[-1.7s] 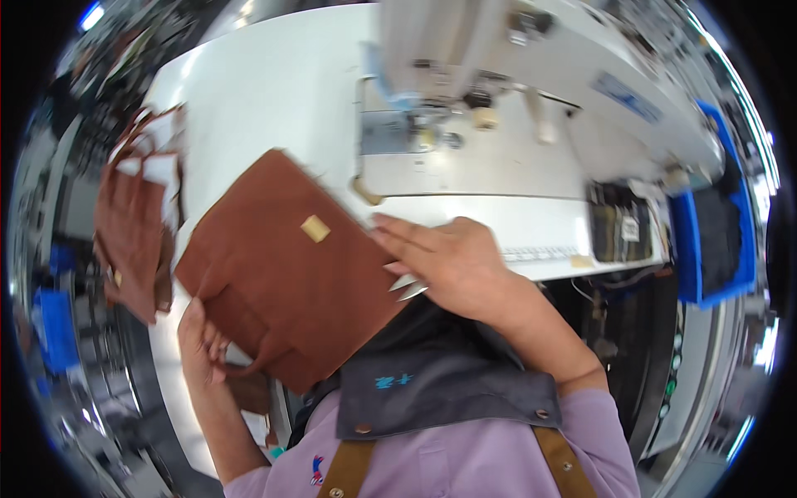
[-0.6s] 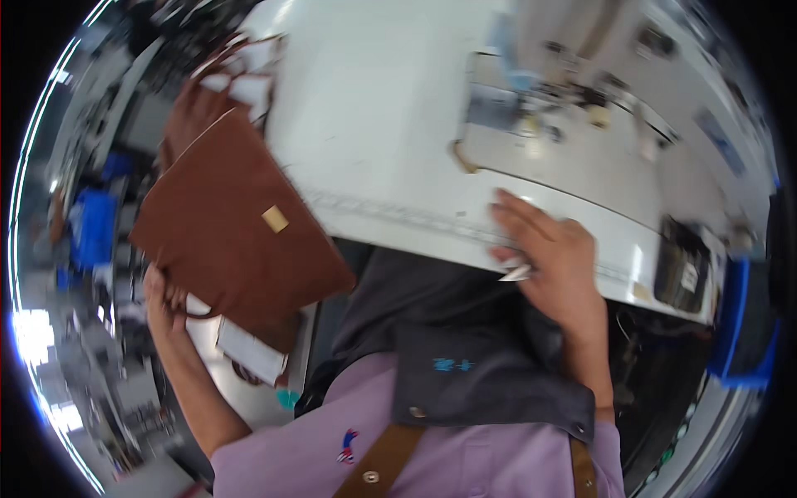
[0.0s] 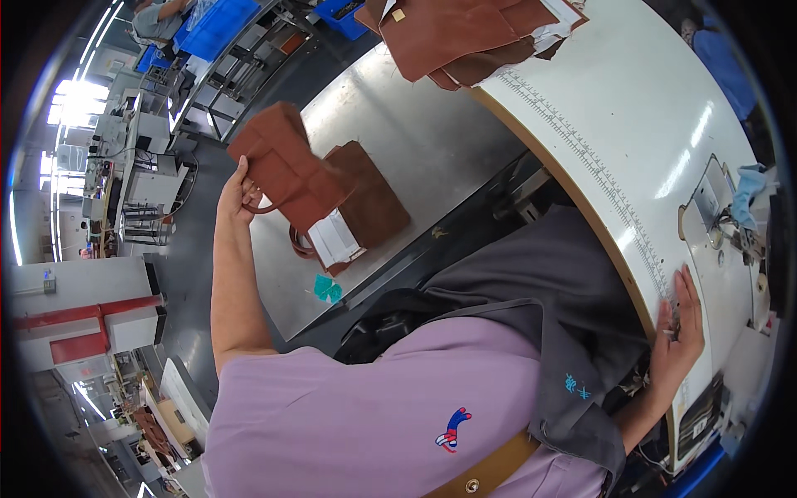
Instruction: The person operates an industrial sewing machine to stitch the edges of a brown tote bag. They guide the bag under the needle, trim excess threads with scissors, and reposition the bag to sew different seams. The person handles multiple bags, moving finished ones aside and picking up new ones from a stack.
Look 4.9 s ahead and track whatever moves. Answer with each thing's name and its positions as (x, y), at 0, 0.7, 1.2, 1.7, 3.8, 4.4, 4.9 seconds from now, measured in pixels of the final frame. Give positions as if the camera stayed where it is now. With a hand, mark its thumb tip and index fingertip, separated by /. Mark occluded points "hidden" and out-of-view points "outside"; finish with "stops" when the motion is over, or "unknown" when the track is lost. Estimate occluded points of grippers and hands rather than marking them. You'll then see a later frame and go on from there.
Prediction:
brown tote bag: (286, 168) (371, 203) stops
brown tote bag: (446, 27) (446, 27) (441, 9) (438, 16) (608, 162) (638, 195) (639, 185)
metal thread snips: (673, 321) (666, 330) (642, 327) (633, 310) hidden (656, 273) (665, 264)
left hand: (239, 154)/(237, 179) (296, 175)/(278, 164) outside outside (660, 104)/(650, 93) (647, 144)/(659, 129) (653, 154)/(672, 133)
right hand: (669, 302)/(679, 273) (663, 307)/(676, 279) (645, 299)/(664, 281) (639, 290)/(656, 275) (591, 223)/(596, 201) (664, 265)/(675, 242) (670, 251)/(679, 231)

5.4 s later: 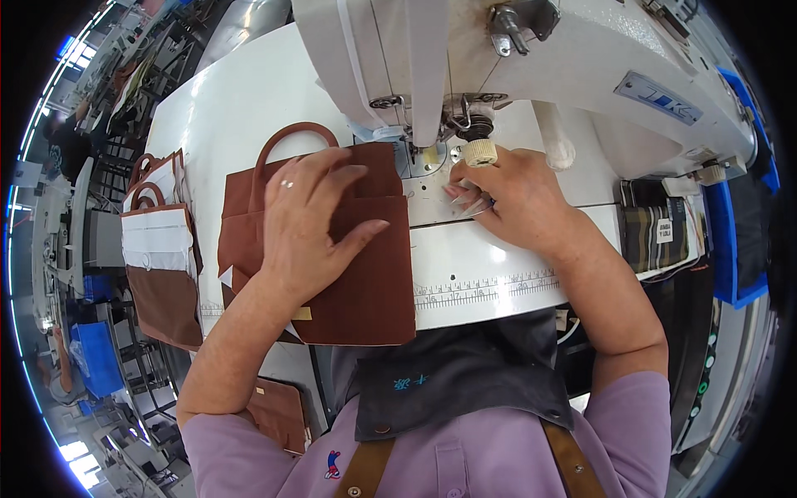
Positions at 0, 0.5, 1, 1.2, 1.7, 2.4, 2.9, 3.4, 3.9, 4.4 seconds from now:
metal thread snips: (474, 203) (466, 242) (465, 231) (465, 226) (458, 230) (442, 189) (431, 196) stops
left hand: (368, 224)/(352, 164) (401, 245)/(386, 181) (270, 324)/(245, 290) (259, 311)/(253, 291) (235, 345)/(245, 331) (419, 237)/(388, 202) (414, 224)/(379, 205) (394, 211)/(374, 214) (395, 206)/(375, 211) (396, 203)/(377, 208)
right hand: (458, 196)/(464, 180) (437, 242)/(414, 198) (438, 230)/(415, 193) (438, 226)/(416, 192) (429, 231)/(417, 196) (444, 202)/(442, 171) (446, 209)/(434, 194) (442, 210)/(437, 198) (440, 210)/(445, 200) (441, 205)/(446, 194)

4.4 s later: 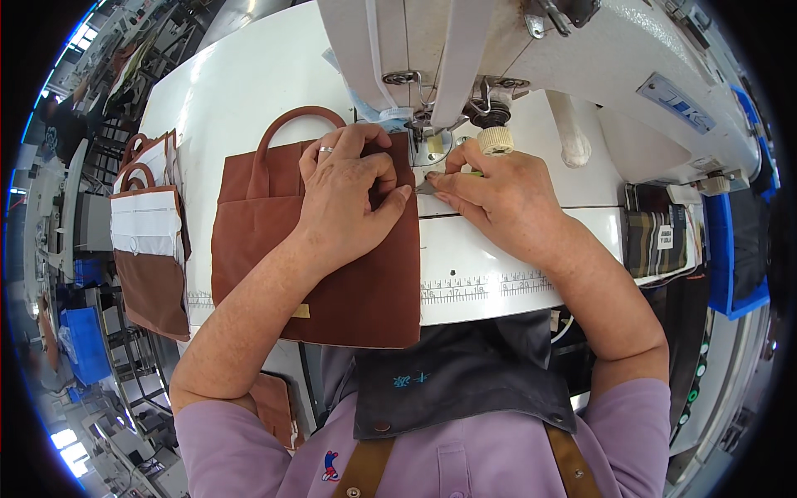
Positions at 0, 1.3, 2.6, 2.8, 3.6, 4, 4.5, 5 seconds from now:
brown tote bag: (318, 242) (331, 231) (321, 215) (323, 203) (324, 200) (324, 195) stops
metal thread snips: (436, 184) (421, 178) (484, 168) (465, 181) (457, 192) (457, 189) (484, 170) hidden
left hand: (397, 193)/(377, 197) (373, 221)/(392, 180) (399, 195)/(404, 155) (399, 180)/(404, 143) (401, 183)/(410, 140) (401, 176)/(407, 136) stops
right hand: (444, 197)/(449, 186) (434, 189)/(441, 180) (456, 172)/(440, 162) (458, 176)/(435, 151) (444, 175)/(433, 155) (443, 174)/(432, 151) (450, 163)/(447, 144) (496, 103)/(484, 99)

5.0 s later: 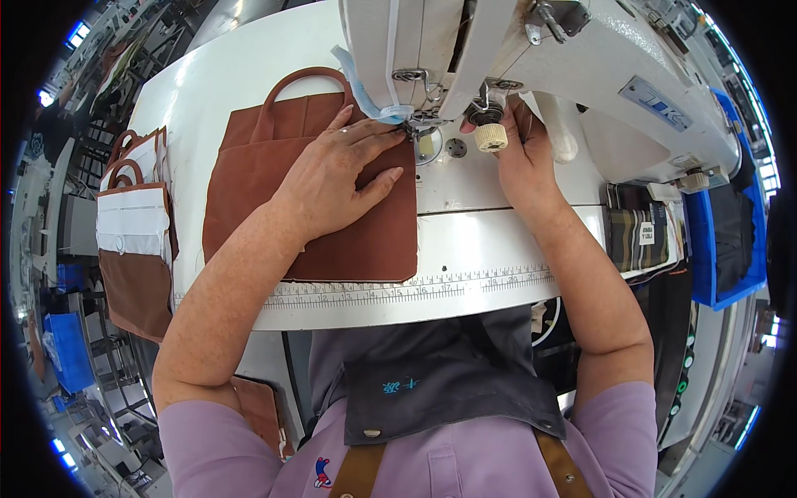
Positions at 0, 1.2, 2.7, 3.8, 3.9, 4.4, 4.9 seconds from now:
metal thread snips: hidden hidden (430, 187) (422, 164) (421, 167) (430, 164) (434, 169)
left hand: (395, 172)/(396, 137) (392, 167)/(395, 132) (378, 165)/(379, 128) (356, 199)/(366, 185) (363, 210)/(382, 179) (346, 232)/(390, 171) (369, 243)/(404, 177)
right hand: (483, 106)/(471, 103) (456, 138)/(451, 131) (426, 173)/(432, 160) (426, 174)/(442, 163) (423, 177)/(438, 165) (424, 177)/(441, 167) (435, 181)/(443, 157)

